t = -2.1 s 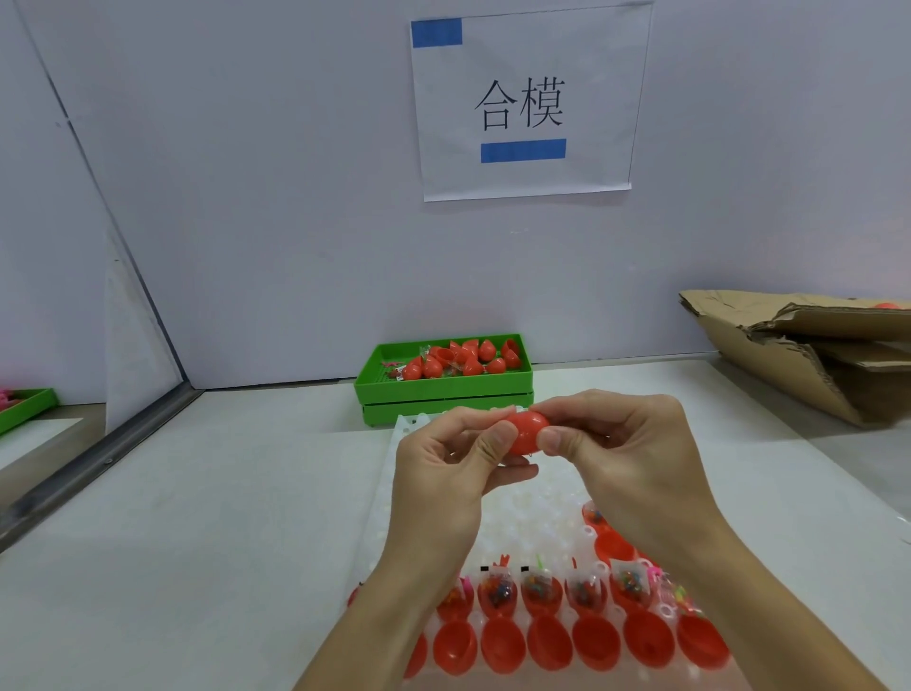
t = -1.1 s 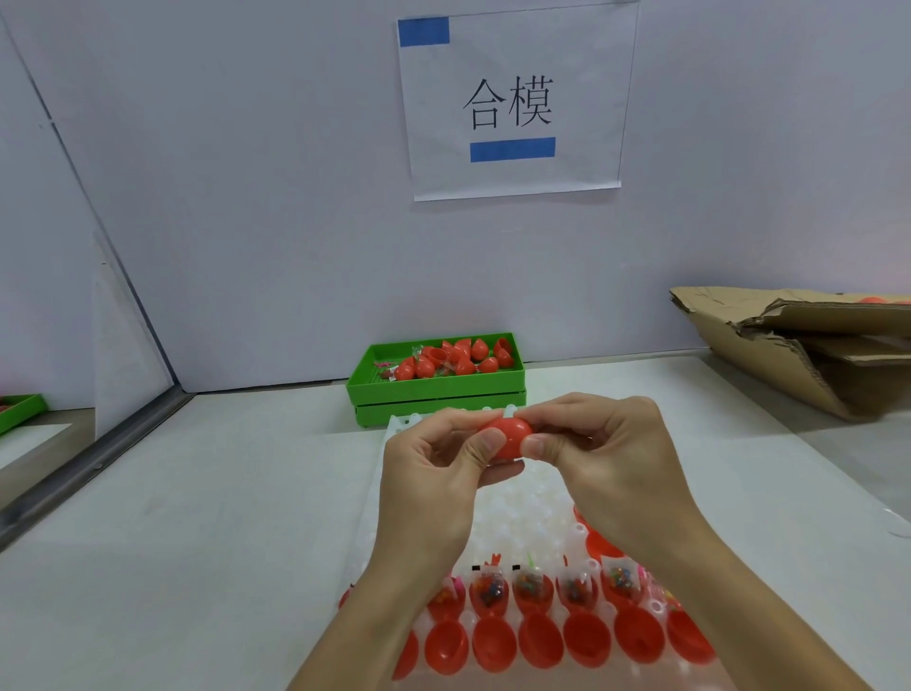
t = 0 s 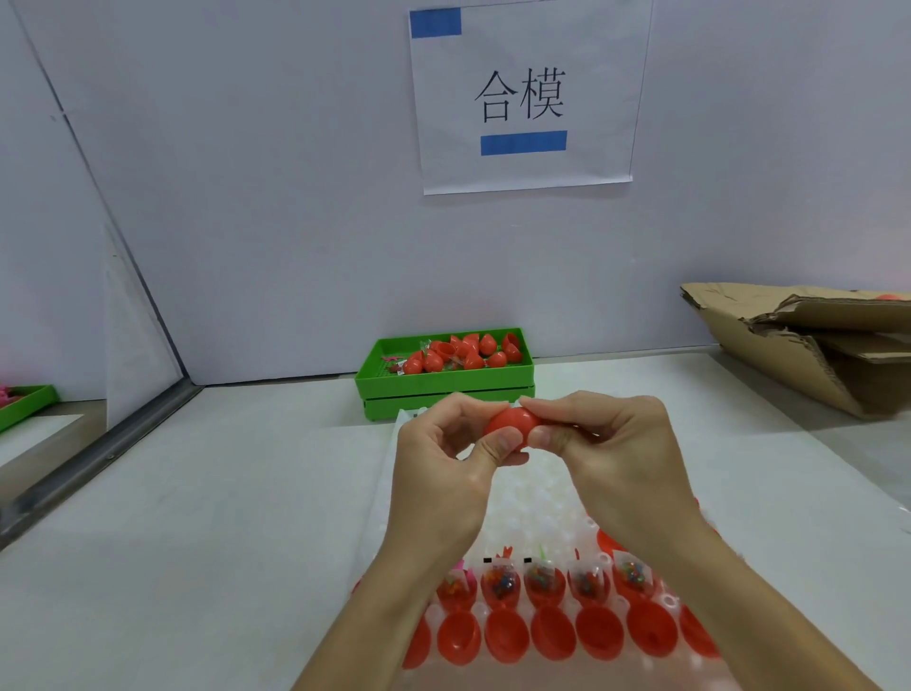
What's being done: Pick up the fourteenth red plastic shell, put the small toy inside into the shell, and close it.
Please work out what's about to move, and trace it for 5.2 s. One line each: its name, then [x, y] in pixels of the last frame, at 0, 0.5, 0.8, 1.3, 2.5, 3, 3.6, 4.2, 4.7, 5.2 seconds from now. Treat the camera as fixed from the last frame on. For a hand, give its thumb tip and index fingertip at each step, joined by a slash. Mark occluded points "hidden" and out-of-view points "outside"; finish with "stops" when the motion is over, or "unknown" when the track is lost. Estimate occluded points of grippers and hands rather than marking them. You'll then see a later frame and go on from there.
red plastic egg shell: [512, 426] [510, 416] [519, 427] [539, 427] [514, 406] [478, 402] [505, 428] [517, 427] [515, 421] [514, 409]
left hand: [521, 424]/[521, 412] [528, 423]/[512, 392] [534, 446]/[518, 388] [555, 466]/[540, 396] [520, 407]/[532, 400] [470, 397]/[497, 399] [540, 435]/[521, 417] [526, 439]/[528, 409] [540, 426]/[521, 405] [553, 464]/[504, 377]
right hand: [528, 433]/[518, 398] [538, 415]/[528, 367] [501, 428]/[509, 397] [516, 420]/[501, 425] [563, 368]/[494, 404] [544, 406]/[529, 394] [514, 427]/[504, 396] [522, 425]/[516, 398] [528, 402]/[519, 376] [513, 407]/[511, 399]

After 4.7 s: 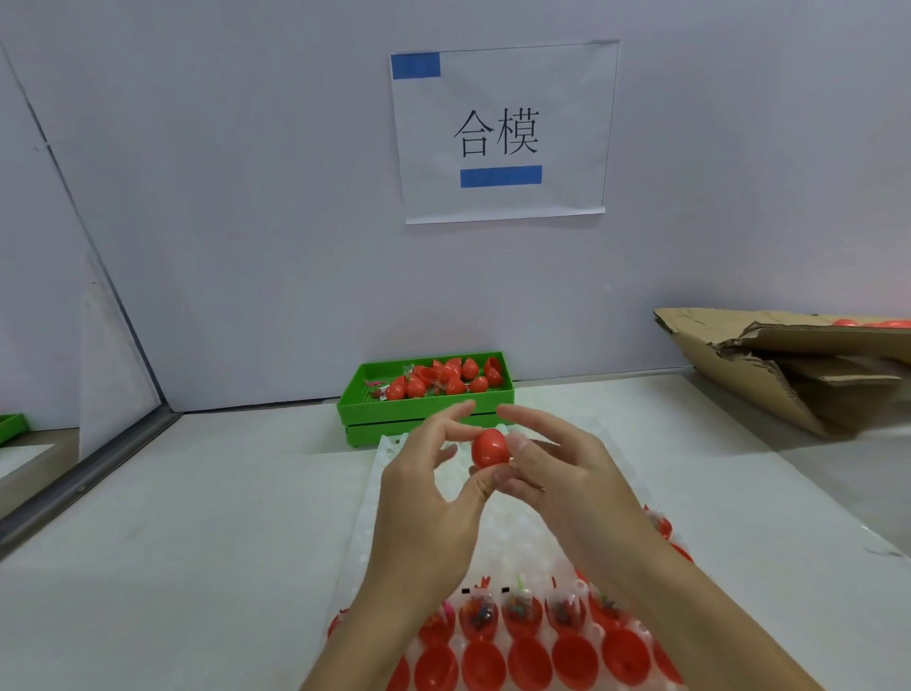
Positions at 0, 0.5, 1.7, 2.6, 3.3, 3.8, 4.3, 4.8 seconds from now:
red plastic egg shell: [491, 450] [490, 437] [493, 459] [490, 458] [484, 468] [476, 476] [484, 465] [481, 459]
left hand: [514, 456]/[495, 435] [529, 492]/[480, 406] [489, 476]/[490, 434] [490, 478]/[501, 438] [496, 484]/[501, 461] [483, 466]/[489, 471] [479, 456]/[503, 448] [493, 477]/[489, 436]
right hand: [504, 431]/[495, 405] [490, 436]/[488, 427] [511, 439]/[496, 446] [515, 443]/[497, 443] [511, 447]/[488, 451] [495, 457]/[483, 464] [501, 450]/[487, 456] [502, 441]/[492, 437]

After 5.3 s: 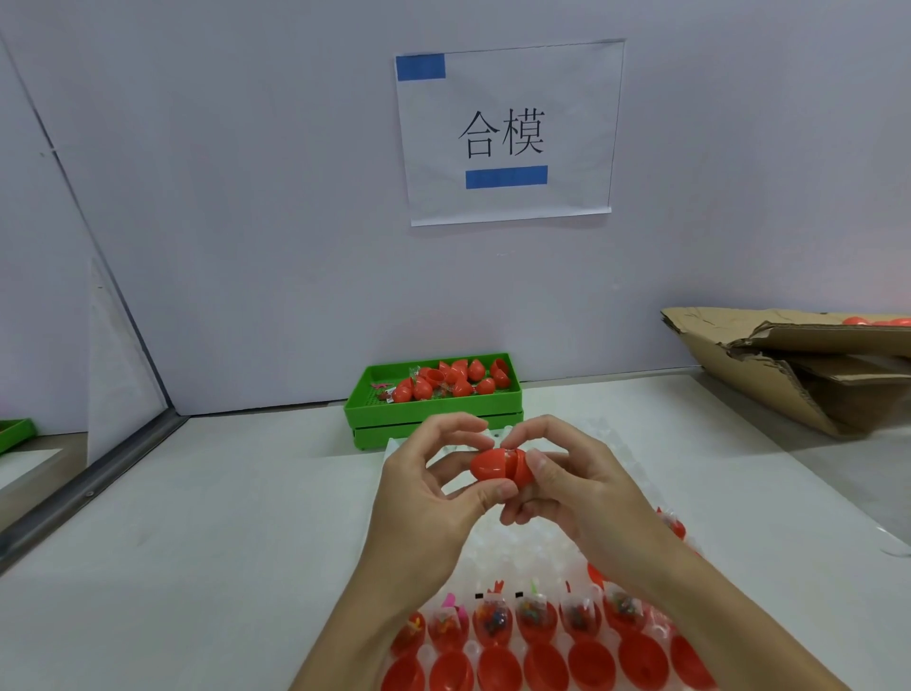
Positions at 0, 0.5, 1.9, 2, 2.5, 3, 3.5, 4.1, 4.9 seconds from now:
left hand: [513, 485]/[488, 426] [519, 480]/[507, 439] [514, 476]/[530, 454] [514, 477]/[530, 452] [530, 482]/[517, 437] [532, 486]/[515, 430] [527, 486]/[511, 432] [515, 481]/[522, 444] [523, 471]/[507, 426]
right hand: [522, 450]/[502, 452] [528, 454]/[505, 457] [523, 443]/[515, 454] [523, 440]/[517, 454] [531, 440]/[521, 450] [522, 453]/[514, 445] [522, 448]/[517, 454] [517, 457]/[521, 473] [527, 434]/[505, 427]

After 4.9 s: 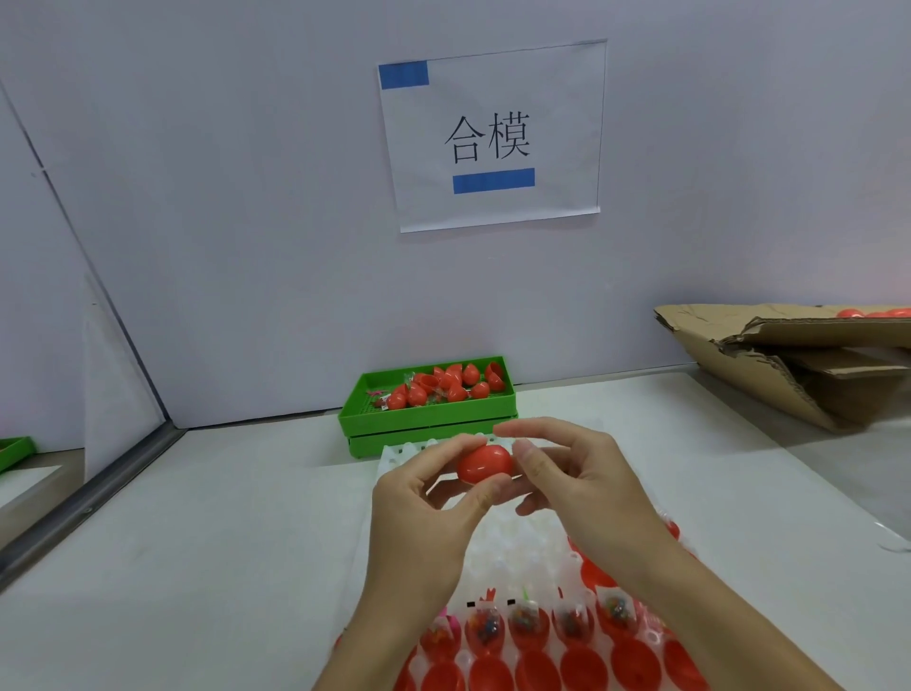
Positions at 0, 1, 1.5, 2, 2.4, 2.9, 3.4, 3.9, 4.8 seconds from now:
red plastic egg shell: [485, 464] [506, 468] [501, 471] [457, 448] [474, 458] [503, 460] [497, 467] [485, 471] [485, 464]
left hand: [510, 477]/[493, 433] [533, 505]/[518, 434] [524, 486]/[526, 456] [463, 435]/[481, 447] [460, 435]/[514, 471] [520, 490]/[508, 423] [501, 487]/[505, 433] [509, 480]/[495, 451] [497, 475]/[491, 428]
right hand: [515, 439]/[493, 433] [491, 462]/[475, 462] [519, 417]/[449, 484] [503, 459]/[498, 441] [467, 502]/[472, 421] [496, 454]/[478, 433] [508, 445]/[465, 465] [505, 444]/[493, 439] [506, 459]/[496, 454]

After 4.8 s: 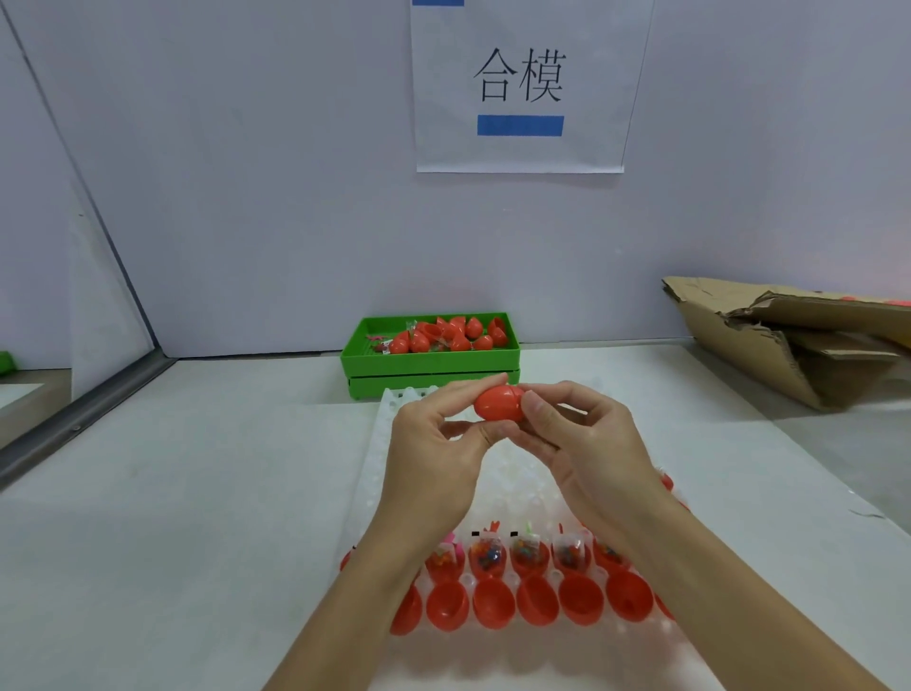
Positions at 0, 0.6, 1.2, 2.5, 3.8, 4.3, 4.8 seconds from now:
red plastic egg shell: [503, 403] [502, 433] [519, 415] [544, 399] [667, 289] [748, 287] [868, 276]
left hand: [511, 416]/[512, 369] [496, 447]/[515, 405] [512, 427]/[520, 405] [538, 428]/[532, 391] [497, 411]/[481, 393] [481, 406]/[475, 390] [439, 424]/[451, 429]
right hand: [527, 398]/[516, 394] [513, 431]/[516, 431] [483, 439]/[477, 423] [556, 359]/[492, 406] [655, 293]/[649, 292] [686, 285]/[666, 285] [636, 370]/[609, 371]

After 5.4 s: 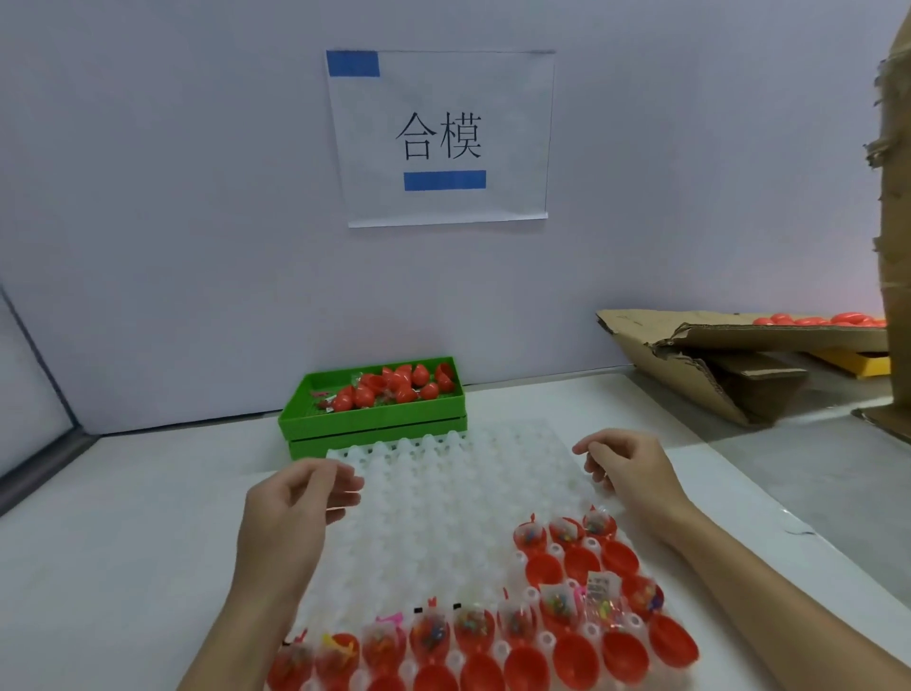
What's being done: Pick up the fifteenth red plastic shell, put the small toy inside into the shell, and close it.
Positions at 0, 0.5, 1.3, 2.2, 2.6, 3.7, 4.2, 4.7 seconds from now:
red plastic egg shell: [537, 554] [537, 554] [541, 557] [443, 488] [456, 475] [455, 483] [467, 489] [477, 482]
left hand: [324, 465]/[355, 475] [379, 481]/[396, 492] [535, 548]/[533, 544] [440, 482]/[438, 484] [468, 468]/[452, 446] [459, 501]/[436, 472] [473, 511]/[457, 479] [481, 494]/[468, 468]
right hand: [597, 444]/[573, 455] [594, 445]/[569, 455] [593, 442]/[568, 451] [444, 507]/[433, 474] [454, 489]/[437, 481] [474, 473]/[463, 446] [468, 476]/[460, 466] [488, 459]/[468, 457]

